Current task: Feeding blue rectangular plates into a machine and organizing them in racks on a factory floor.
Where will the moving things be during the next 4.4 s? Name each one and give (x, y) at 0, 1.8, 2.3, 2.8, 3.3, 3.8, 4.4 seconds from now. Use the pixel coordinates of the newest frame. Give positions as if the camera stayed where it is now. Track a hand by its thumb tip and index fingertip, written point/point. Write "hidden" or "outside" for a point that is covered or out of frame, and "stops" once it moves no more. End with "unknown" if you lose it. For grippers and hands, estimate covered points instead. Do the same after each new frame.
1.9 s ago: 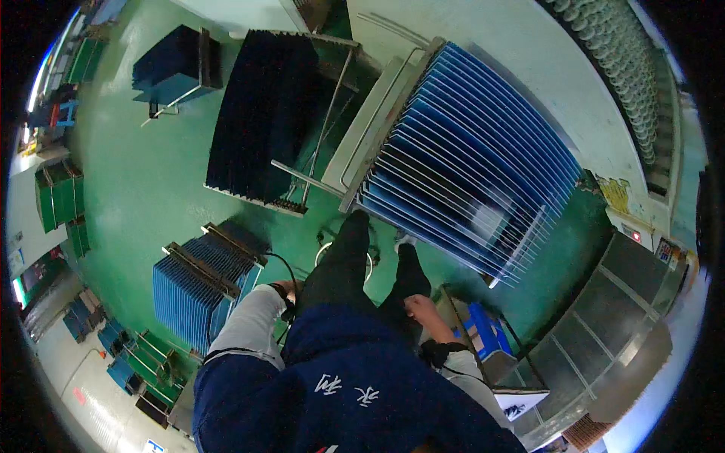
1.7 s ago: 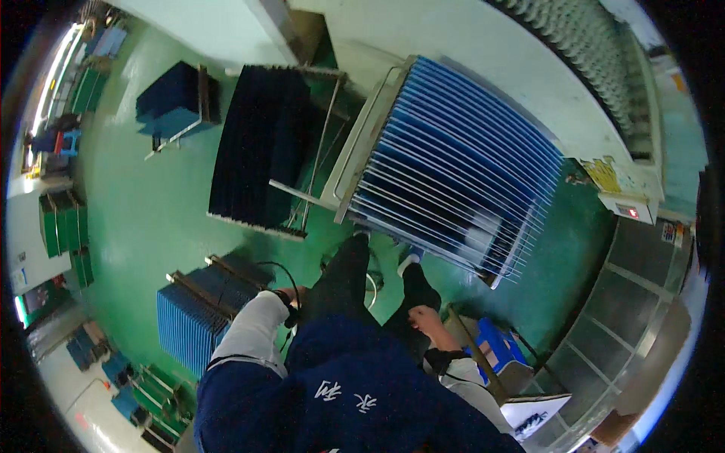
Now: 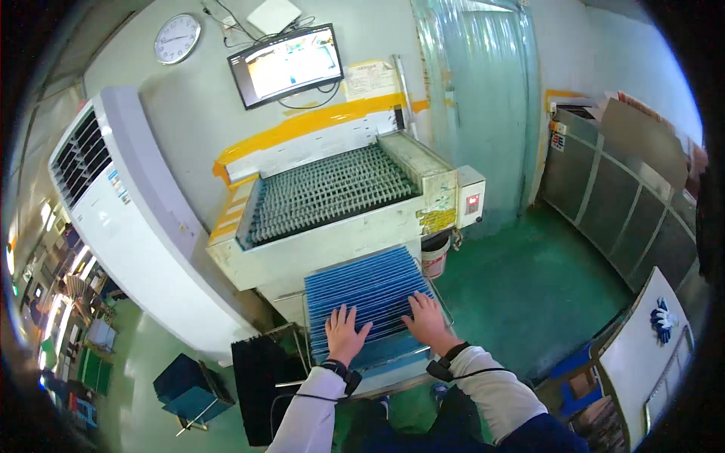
right hand: (405, 316)/(411, 298) (403, 306)/(409, 288) (407, 304)/(411, 288) (407, 300)/(412, 284) (409, 303)/(414, 286) (399, 308)/(408, 289) (397, 308)/(406, 289)

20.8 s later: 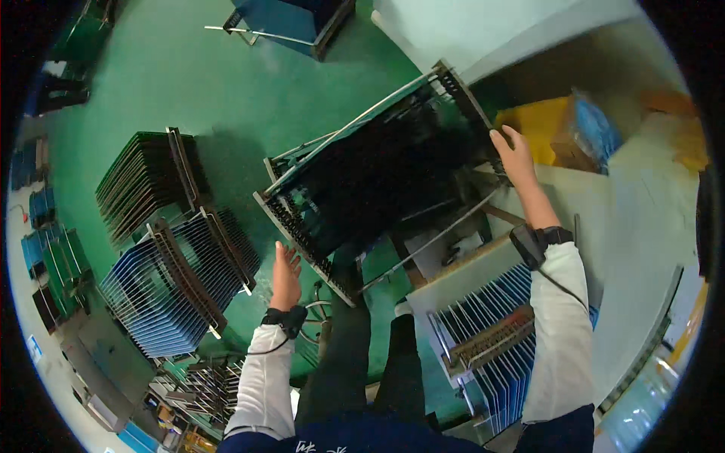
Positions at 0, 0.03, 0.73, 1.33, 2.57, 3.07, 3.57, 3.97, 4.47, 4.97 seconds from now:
metal rack of black plates: (379, 181) (378, 180) (373, 185) (368, 201) (368, 180) (367, 173) (374, 191) stops
left hand: (276, 246)/(285, 248) (277, 245)/(287, 247) (241, 227)/(259, 231) (252, 223)/(260, 224) (273, 239)/(283, 246) (311, 262)/(300, 257) (520, 383)/(534, 370) (508, 395)/(530, 374) stops
right hand: (491, 135)/(501, 128) (487, 130)/(502, 124) (485, 127)/(483, 140) (483, 154)/(478, 166) (542, 233)/(537, 219) (542, 374)/(561, 364) (524, 380)/(543, 377) (524, 377)/(541, 372) (544, 374)/(553, 368) (536, 376)/(547, 369)

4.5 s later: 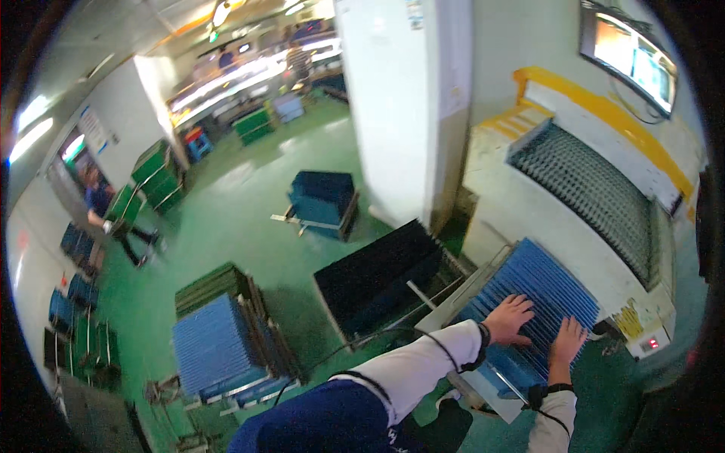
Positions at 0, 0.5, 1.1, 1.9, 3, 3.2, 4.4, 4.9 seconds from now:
right hand: (565, 328)/(568, 317) (563, 337)/(566, 325) (553, 342)/(559, 335) (548, 339)/(561, 329) unknown

